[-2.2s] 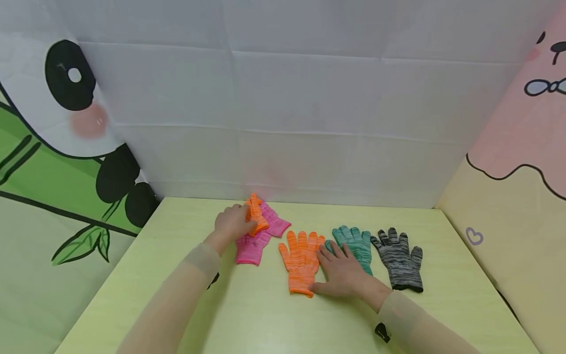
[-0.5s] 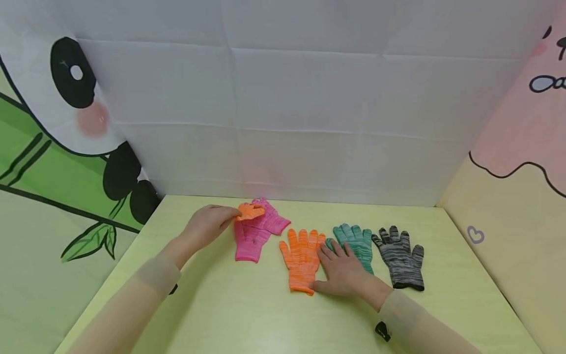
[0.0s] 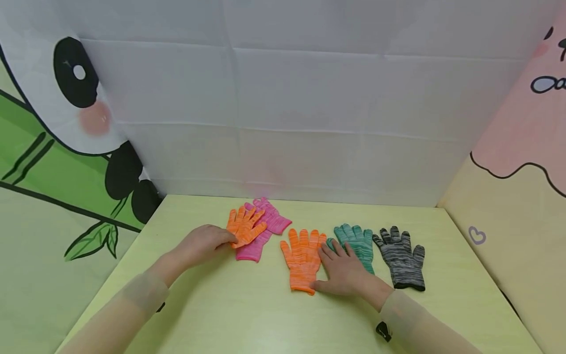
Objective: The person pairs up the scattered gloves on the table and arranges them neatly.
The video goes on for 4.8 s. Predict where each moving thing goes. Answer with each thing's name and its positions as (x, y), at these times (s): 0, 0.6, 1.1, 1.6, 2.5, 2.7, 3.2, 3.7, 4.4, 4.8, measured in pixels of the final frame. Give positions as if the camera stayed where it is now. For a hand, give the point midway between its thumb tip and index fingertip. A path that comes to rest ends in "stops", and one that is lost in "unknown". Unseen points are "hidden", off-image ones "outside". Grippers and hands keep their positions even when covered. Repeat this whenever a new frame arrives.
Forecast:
orange knit glove: (244, 228) (241, 232) (246, 226) (247, 224) (246, 219) (246, 219) (245, 220) (233, 223) (249, 217) (260, 215)
left hand: (226, 244) (224, 255) (235, 238) (238, 238) (235, 236) (234, 236) (230, 233) (222, 214) (236, 214) (247, 211)

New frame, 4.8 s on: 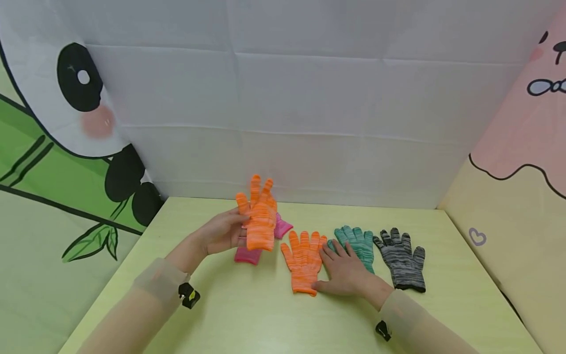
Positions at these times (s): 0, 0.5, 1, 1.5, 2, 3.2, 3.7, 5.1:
orange knit glove: (261, 216) (279, 227) (297, 240) (309, 251) (310, 255) (304, 259) stops
left hand: (248, 212) (266, 223) (282, 233) (293, 241) (295, 244) (287, 250) (285, 282) (287, 287)
right hand: (307, 266) (310, 262) (325, 256) (331, 256) (330, 257) (325, 261) (314, 279) (312, 284)

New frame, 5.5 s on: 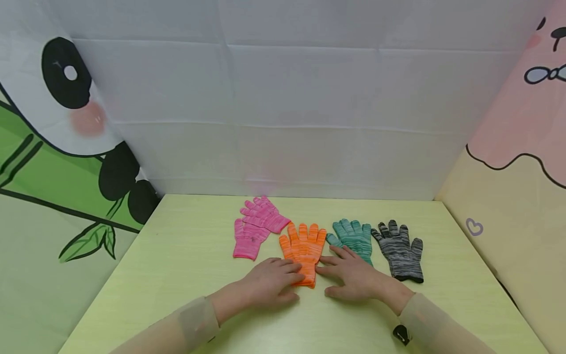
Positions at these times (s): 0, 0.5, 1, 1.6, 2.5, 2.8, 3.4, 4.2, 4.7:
right hand: (311, 278) (320, 251) (320, 229) stops

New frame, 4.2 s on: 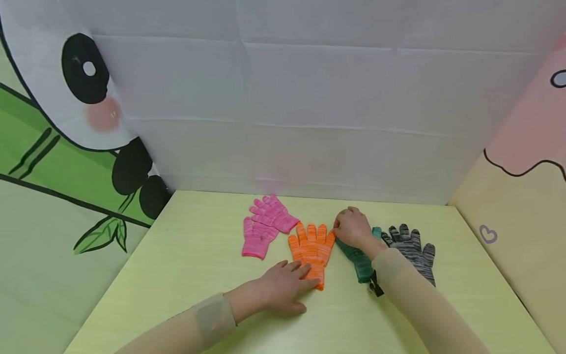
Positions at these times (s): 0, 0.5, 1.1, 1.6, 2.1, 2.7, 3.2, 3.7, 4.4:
right hand: (327, 230) (326, 230) (315, 226) (318, 224) (317, 225) (316, 221) (314, 217) (305, 226) (313, 217)

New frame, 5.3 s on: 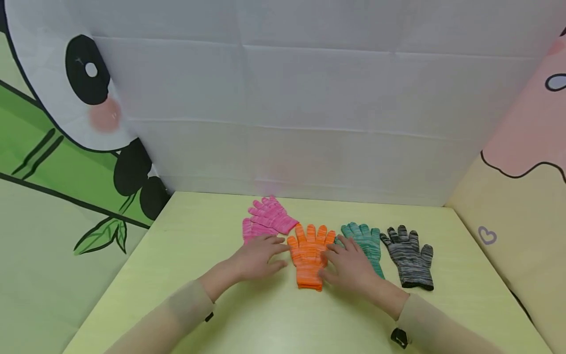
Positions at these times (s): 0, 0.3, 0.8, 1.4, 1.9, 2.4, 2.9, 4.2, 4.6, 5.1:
left hand: (282, 255) (278, 239) (290, 223) (292, 227) (292, 221) (284, 238) (288, 235) (296, 243) (299, 263) (302, 259)

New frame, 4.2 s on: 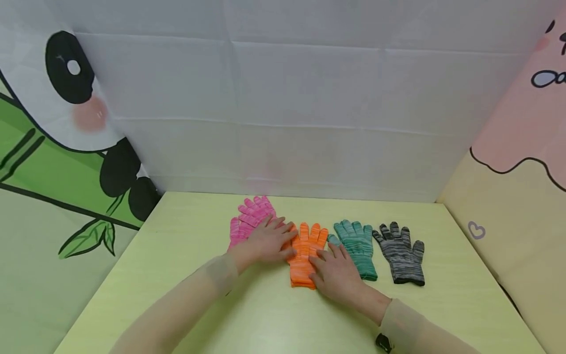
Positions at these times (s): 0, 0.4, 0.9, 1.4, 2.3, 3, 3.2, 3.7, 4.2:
left hand: (289, 242) (292, 262) (295, 258) (295, 253) (252, 226) (223, 229) (219, 232) (224, 243) (230, 249)

